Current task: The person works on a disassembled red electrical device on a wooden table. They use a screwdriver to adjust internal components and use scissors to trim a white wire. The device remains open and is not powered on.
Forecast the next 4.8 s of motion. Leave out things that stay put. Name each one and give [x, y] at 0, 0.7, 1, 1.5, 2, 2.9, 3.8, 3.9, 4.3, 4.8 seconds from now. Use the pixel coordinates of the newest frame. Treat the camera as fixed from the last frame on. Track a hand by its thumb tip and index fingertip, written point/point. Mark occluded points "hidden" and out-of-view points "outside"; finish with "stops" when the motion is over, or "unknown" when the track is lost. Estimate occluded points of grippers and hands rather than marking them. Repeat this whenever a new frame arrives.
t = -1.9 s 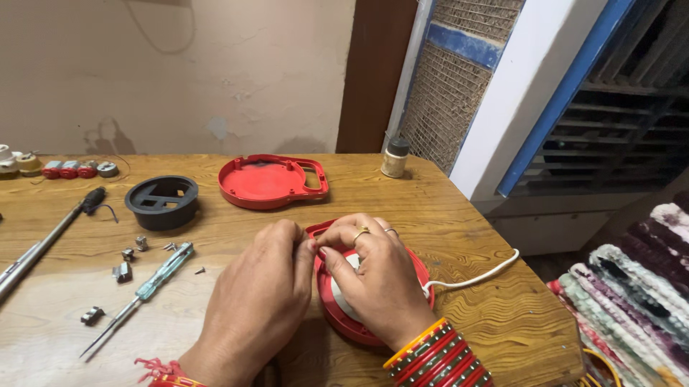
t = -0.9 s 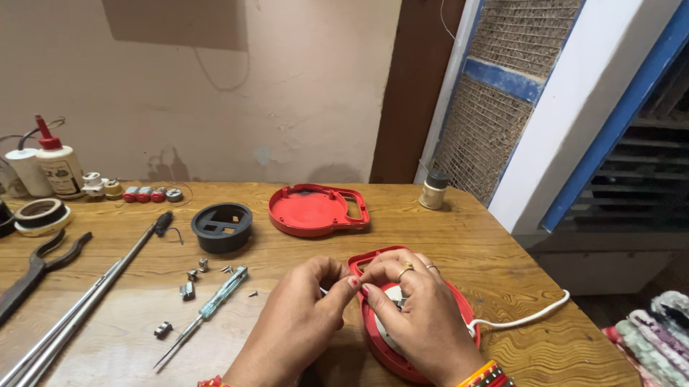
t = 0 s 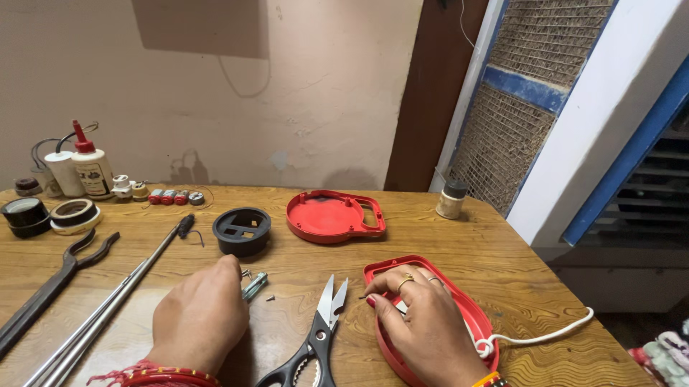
clear blue tester screwdriver: [248, 292] [312, 254] [313, 259] [318, 260] [319, 261] [335, 271] [278, 252] [280, 250] [301, 249] [301, 268]
left hand: [227, 292]/[228, 283] [322, 257]/[313, 242] [325, 259]/[315, 248] [329, 262]/[319, 253] [329, 262]/[321, 248] [346, 276]/[337, 261] [297, 256]/[273, 240] [294, 260]/[272, 250] [286, 277]/[284, 263] [302, 288]/[289, 280]
right hand: [376, 301]/[375, 291] [383, 288]/[374, 280] [389, 283]/[380, 280] [387, 282]/[380, 282] [388, 281]/[380, 283] [390, 280]/[382, 281] [388, 279]/[380, 277] [388, 279]/[380, 277] [384, 278]/[376, 277] [382, 278]/[372, 278]

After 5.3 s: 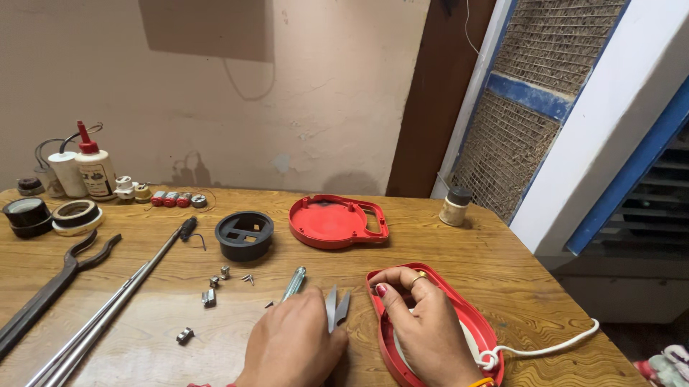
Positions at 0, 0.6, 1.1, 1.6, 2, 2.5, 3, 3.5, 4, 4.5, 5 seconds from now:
black-handled scissors: [335, 317] [324, 310] [330, 307] [331, 306] [333, 307] [332, 307] [332, 299] [328, 308] [335, 300] [340, 302] [313, 317]
left hand: [335, 329]/[316, 310] [343, 302]/[322, 289] [333, 322]/[327, 302] [331, 322]/[323, 304] [331, 320]/[325, 302] [330, 323]/[326, 303] [335, 313]/[323, 298] [345, 314]/[328, 294] [354, 295]/[339, 283] [355, 291]/[342, 287] [305, 269]/[278, 256]
right hand: [382, 287]/[372, 285] [383, 286]/[373, 285] [385, 284]/[376, 282] [384, 281]/[375, 282] [385, 281]/[375, 280] [384, 283]/[374, 281] [381, 286]/[372, 287] [389, 278]/[378, 278] [400, 277]/[387, 273] [387, 277]/[376, 278] [388, 278]/[377, 282]

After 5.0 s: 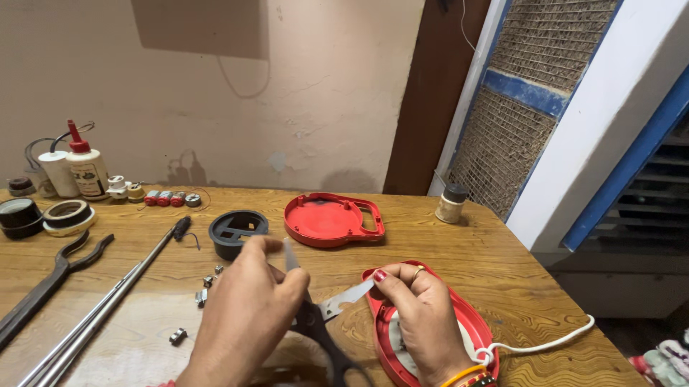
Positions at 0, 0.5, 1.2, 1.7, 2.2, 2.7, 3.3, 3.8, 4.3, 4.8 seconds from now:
black-handled scissors: [309, 316] [319, 321] [325, 306] [327, 313] [292, 287] [323, 287] [335, 278] [322, 270] [325, 277] [329, 280]
left hand: [301, 268]/[274, 255] [305, 265]/[268, 225] [354, 296]/[304, 243] [323, 284]/[283, 284] [288, 258]/[264, 273] [339, 274]/[335, 293] [346, 284]/[337, 290] [345, 293]/[342, 266] [346, 299]/[345, 271] [352, 303]/[351, 275]
right hand: [384, 276]/[373, 280] [389, 274]/[376, 277] [395, 269]/[385, 274] [397, 268]/[381, 275] [398, 263]/[377, 269] [416, 256]/[375, 278] [381, 291]/[366, 295] [382, 289]/[366, 291] [393, 276]/[371, 288] [396, 271]/[379, 282]

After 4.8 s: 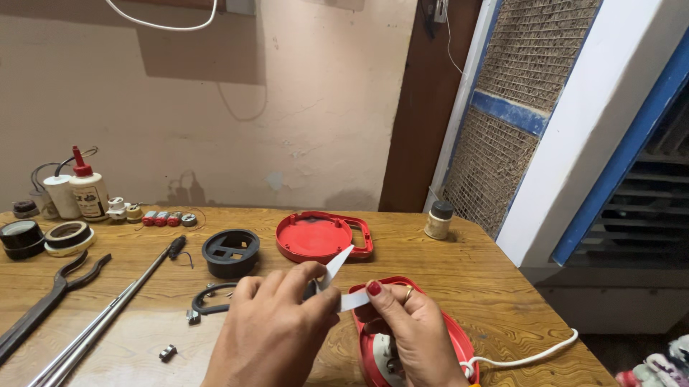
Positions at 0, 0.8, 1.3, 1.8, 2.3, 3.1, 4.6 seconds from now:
black-handled scissors: [314, 296] [317, 300] [325, 304] [319, 309] [317, 320] [338, 320] [328, 303]
left hand: [334, 318]/[333, 291] [322, 312]/[317, 235] [331, 323]/[316, 281] [331, 299]/[310, 289] [298, 290]/[255, 248] [335, 330]/[333, 292] [322, 319]/[320, 282]
right hand: [380, 286]/[364, 297] [385, 281]/[368, 291] [388, 278]/[370, 288] [382, 277]/[367, 287] [383, 276]/[365, 289] [395, 273]/[375, 287] [384, 313]/[379, 295]

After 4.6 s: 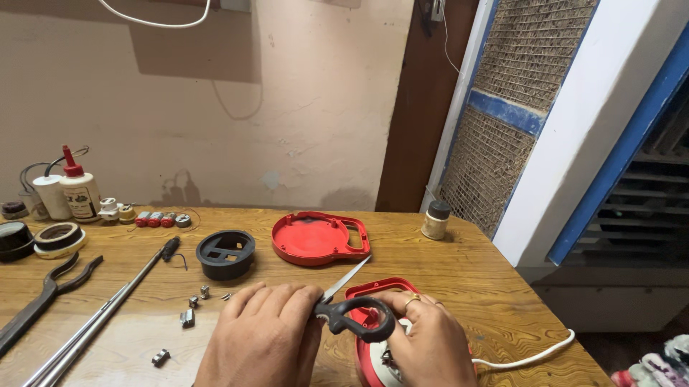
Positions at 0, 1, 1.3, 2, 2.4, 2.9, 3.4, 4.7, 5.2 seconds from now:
black-handled scissors: [323, 307] [373, 321] [370, 317] [381, 321] [377, 315] [372, 312] [382, 319] [380, 317] [378, 315]
left hand: [317, 324]/[315, 286] [359, 321]/[357, 294] [358, 319]/[357, 291] [371, 323]/[367, 296] [369, 320]/[364, 292] [361, 321]/[360, 291] [370, 323]/[366, 297] [368, 320]/[364, 289] [367, 319]/[362, 289]
right hand: [381, 316]/[376, 298] [391, 312]/[380, 301] [397, 320]/[383, 301] [401, 303]/[394, 292] [403, 305]/[394, 294] [403, 302]/[395, 295] [404, 300]/[392, 292] stops

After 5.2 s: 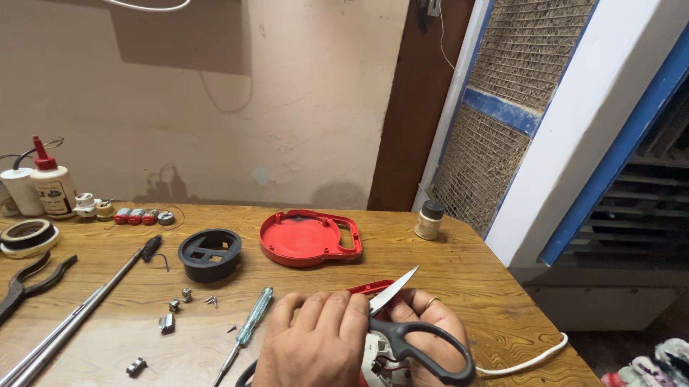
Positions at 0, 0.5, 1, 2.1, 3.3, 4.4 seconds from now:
black-handled scissors: [370, 320] [370, 317] [333, 286] [296, 297] [313, 301] [298, 301]
left hand: [359, 325]/[354, 294] [358, 321]/[354, 290] [320, 298]/[320, 274] [308, 294]/[313, 288] [291, 316]/[303, 258] [316, 305]/[319, 298]
right hand: [396, 303]/[381, 294] [395, 298]/[380, 292] [389, 304]/[383, 297] [380, 302]/[373, 298] [384, 298]/[377, 293] [374, 298]/[366, 298]

